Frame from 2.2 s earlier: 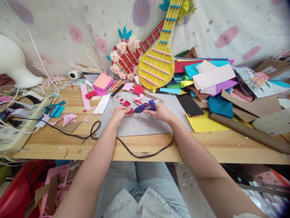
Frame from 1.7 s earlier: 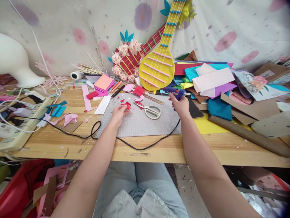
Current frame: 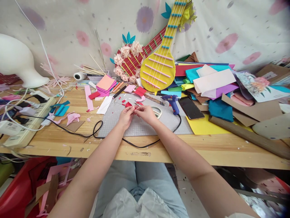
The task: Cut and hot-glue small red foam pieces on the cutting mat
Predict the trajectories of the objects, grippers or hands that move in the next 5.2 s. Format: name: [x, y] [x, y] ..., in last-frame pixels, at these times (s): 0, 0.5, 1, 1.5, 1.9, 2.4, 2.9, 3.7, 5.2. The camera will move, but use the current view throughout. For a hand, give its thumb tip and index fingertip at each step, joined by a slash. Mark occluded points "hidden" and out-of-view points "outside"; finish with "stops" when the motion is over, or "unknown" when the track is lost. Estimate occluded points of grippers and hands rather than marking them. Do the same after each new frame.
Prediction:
white-handled scissors: [155, 111] [155, 111] [155, 111] [155, 111] [155, 111] [155, 111] [155, 111] [154, 104] [148, 104]
small red and white foam strip: [135, 110] [135, 109] [133, 110] [134, 112] [136, 109] [135, 108] [135, 108] [130, 105] [128, 106]
red foam square: [140, 104] [140, 104] [140, 104] [140, 104] [140, 104] [140, 104] [140, 104] [150, 105] [141, 108]
left hand: [136, 107]/[136, 107] [134, 106]/[133, 107] [131, 102]/[132, 105] [135, 107]/[127, 107] [137, 108]/[131, 106] [135, 105]/[132, 105] [135, 106]/[130, 105] [133, 107]/[125, 99] [129, 104]/[122, 102]
right hand: [134, 110]/[134, 113] [134, 110]/[132, 112] [133, 111]/[133, 115] [132, 114]/[133, 116] [133, 112]/[133, 115] [133, 109]/[133, 114] [134, 112]/[133, 116] [155, 108]/[155, 105] [146, 108]/[152, 106]

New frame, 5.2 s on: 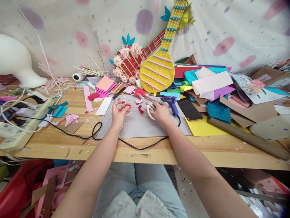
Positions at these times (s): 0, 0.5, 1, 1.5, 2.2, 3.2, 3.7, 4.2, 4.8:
white-handled scissors: [148, 106] [153, 107] [145, 114] stops
left hand: [129, 106]/[122, 103] [126, 106]/[123, 104] [123, 107]/[122, 104] [124, 107]/[123, 102] [125, 109]/[123, 103] [126, 108]/[125, 103] [126, 109]/[127, 103] stops
right hand: [146, 109]/[151, 107] [151, 108]/[156, 108] [141, 116]/[146, 113] [141, 117]/[145, 114] [141, 118]/[145, 115] stops

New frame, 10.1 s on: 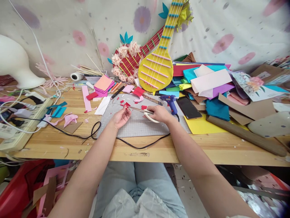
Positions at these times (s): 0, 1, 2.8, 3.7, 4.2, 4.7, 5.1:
white-handled scissors: [146, 113] [150, 108] [151, 107] [154, 107] [154, 105] [151, 104] [156, 108]
small red and white foam strip: [127, 108] [125, 108] hidden hidden [123, 97] [122, 101] [121, 101]
right hand: [144, 116]/[146, 113] [147, 109]/[152, 111] [148, 108]/[153, 110] [155, 111]/[158, 110] [155, 109]/[159, 105] [149, 105]/[150, 104] [127, 105]/[131, 99]

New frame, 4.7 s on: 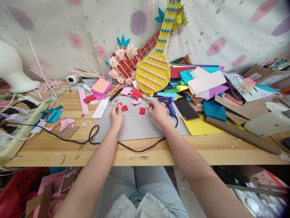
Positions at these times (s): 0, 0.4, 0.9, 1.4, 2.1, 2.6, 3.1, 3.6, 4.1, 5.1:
blue hot glue gun: [168, 102] [168, 102] [168, 102] [168, 102] [168, 102] [169, 98] [148, 106] [145, 107] stops
white-handled scissors: [150, 107] [155, 110] stops
small red and white foam strip: [120, 104] [119, 104] [122, 108] [125, 110] [124, 110] [120, 105] [129, 109] stops
red foam square: [125, 108] [124, 108] [130, 112] [133, 114] [129, 118] stops
left hand: [120, 105]/[120, 108] [119, 107]/[121, 108] [127, 109]/[126, 111] [131, 112]/[129, 114] [128, 113]/[126, 111] [120, 109]/[123, 106] [128, 111]/[129, 110] [129, 111]/[130, 110] [128, 111]/[130, 111] [130, 111]/[131, 111]
right hand: [148, 108]/[149, 106] [126, 108]/[129, 101] [130, 112]/[131, 108] [134, 114]/[136, 110] [165, 108]/[175, 112] [164, 102]/[167, 104] [144, 110]/[145, 109] [141, 112]/[143, 109] [140, 114]/[142, 112] [141, 112]/[143, 109]

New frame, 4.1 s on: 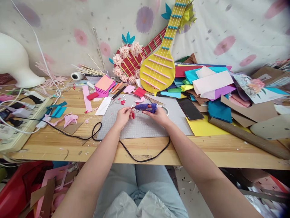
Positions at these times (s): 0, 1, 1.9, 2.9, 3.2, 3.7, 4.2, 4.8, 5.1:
blue hot glue gun: [147, 107] [149, 106] [148, 107] [171, 100] stops
small red and white foam strip: [132, 108] [132, 107] [133, 107] [119, 102] [119, 101] [121, 102] [136, 109] stops
red foam square: [132, 116] [132, 116] [132, 116] [132, 116] [132, 116] [131, 116] [142, 110] stops
left hand: [131, 109]/[133, 109] [133, 109]/[134, 109] [132, 109]/[133, 109] [119, 104]/[120, 103] [119, 104]/[120, 103] [121, 104]/[122, 103] [136, 110]/[133, 106] [137, 111]/[132, 106] [137, 111]/[131, 105]
right hand: [143, 112]/[144, 110] [144, 110]/[146, 107] [144, 112]/[145, 109] [166, 103]/[171, 105] [175, 93]/[182, 89] [132, 117]/[131, 109] [141, 108]/[142, 107] stops

